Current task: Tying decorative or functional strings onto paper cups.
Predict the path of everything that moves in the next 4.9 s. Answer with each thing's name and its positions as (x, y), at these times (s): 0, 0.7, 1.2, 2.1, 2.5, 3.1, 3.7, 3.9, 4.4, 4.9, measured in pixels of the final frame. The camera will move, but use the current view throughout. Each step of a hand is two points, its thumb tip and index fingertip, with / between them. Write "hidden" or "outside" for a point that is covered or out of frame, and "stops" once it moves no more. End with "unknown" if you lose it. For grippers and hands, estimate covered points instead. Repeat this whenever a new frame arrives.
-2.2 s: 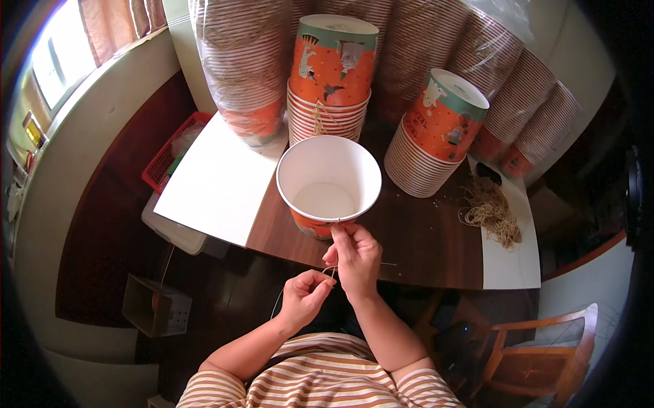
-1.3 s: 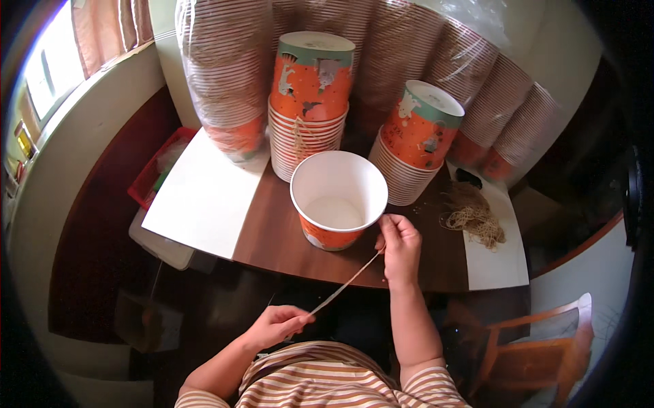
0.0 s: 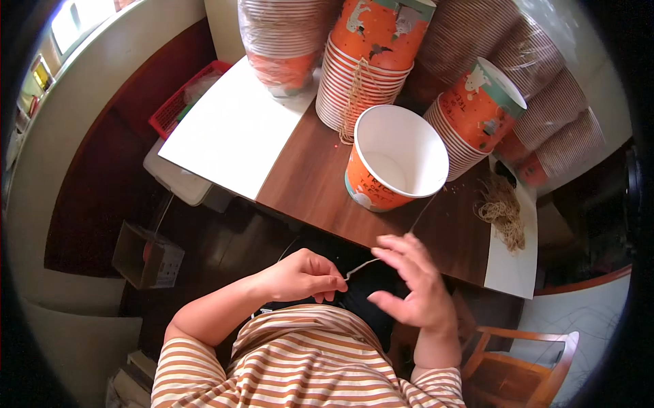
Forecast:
orange paper cup with white interior: (395, 158) (395, 158) (395, 158) (395, 158) (395, 158) (386, 163) (377, 172) (377, 173) (404, 189) (401, 191)
piece of tan twine: (383, 256) (392, 247) (393, 250) (396, 248) (410, 236) (429, 197) (413, 225) (407, 228) (438, 158) (449, 197)
left hand: (343, 281)/(344, 291) (339, 262)/(344, 274) (345, 269)/(345, 277) (340, 274)/(343, 266) (337, 271)/(349, 268) (354, 127)/(349, 122) (356, 128)/(351, 127) (365, 128)/(347, 125) (359, 158)/(361, 161) (346, 161)/(352, 162)
right hand: (373, 296)/(381, 253) (355, 270)/(357, 264) (345, 280)/(345, 259) (354, 270)/(357, 267) (362, 272)/(363, 269) (424, 143)/(425, 144) (424, 158)/(427, 160) (423, 158)/(425, 161) (425, 151)/(428, 150) (378, 166)/(379, 165)

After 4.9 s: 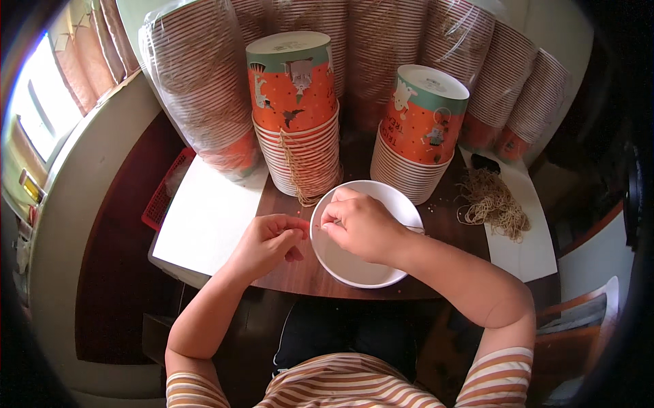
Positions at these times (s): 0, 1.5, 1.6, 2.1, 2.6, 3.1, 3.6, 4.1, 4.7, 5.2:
orange paper cup with white interior: (366, 237) (361, 235) (361, 235) (358, 234) (357, 249) (357, 240) (352, 247) (320, 236) (300, 235) (299, 237)
piece of tan twine: (411, 228) (337, 269) (337, 269) (337, 269) (313, 266) (316, 271) (342, 286) (322, 250) (297, 264) (305, 255)
left hand: (299, 230)/(308, 227) (299, 264)/(305, 266) (300, 270)/(305, 272) (298, 269)/(306, 270) (313, 278)/(317, 272) (308, 280)/(309, 277) (309, 302)/(305, 298) (310, 298)/(307, 295) (306, 299)/(302, 296) (311, 303)/(308, 294)
right hand: (328, 226)/(331, 224) (337, 295)/(342, 261) (345, 297)/(348, 265) (351, 274)/(355, 268) (312, 263)/(318, 256) (330, 279)/(330, 273) (340, 316)/(337, 313) (331, 297)/(325, 289) (329, 287)/(318, 287) (324, 292)/(316, 291)

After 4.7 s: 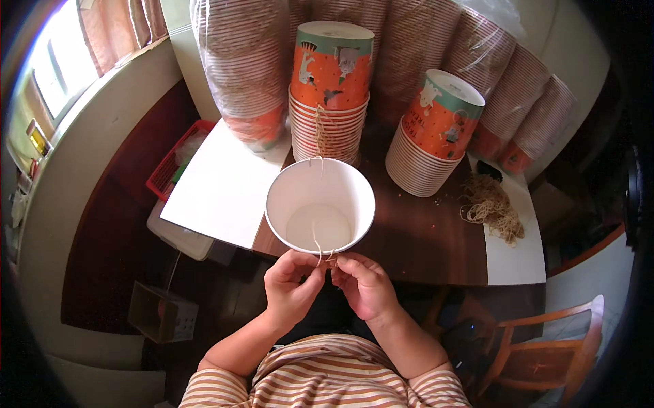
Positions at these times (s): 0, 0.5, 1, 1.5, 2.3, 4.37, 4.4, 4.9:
orange paper cup with white interior: (320, 207) (320, 208) (320, 207) (320, 205) (319, 203) (319, 202) (318, 202) (302, 202)
piece of tan twine: (316, 233) (326, 225) (326, 221) (326, 220) (321, 217) (302, 228) (302, 228) (289, 231)
left hand: (321, 267)/(318, 264) (326, 271)/(327, 261) (322, 274)/(320, 267) (316, 267)/(317, 264) (324, 272)/(321, 256) (312, 268)/(320, 274) (311, 267)/(319, 274) (301, 264)/(305, 275)
right hand: (344, 259)/(334, 257) (339, 262)/(331, 261) (339, 258)/(330, 255) (337, 257)/(329, 254) (333, 261)/(329, 257) (320, 267)/(318, 261) (321, 267)/(318, 260) (335, 245)/(331, 244)

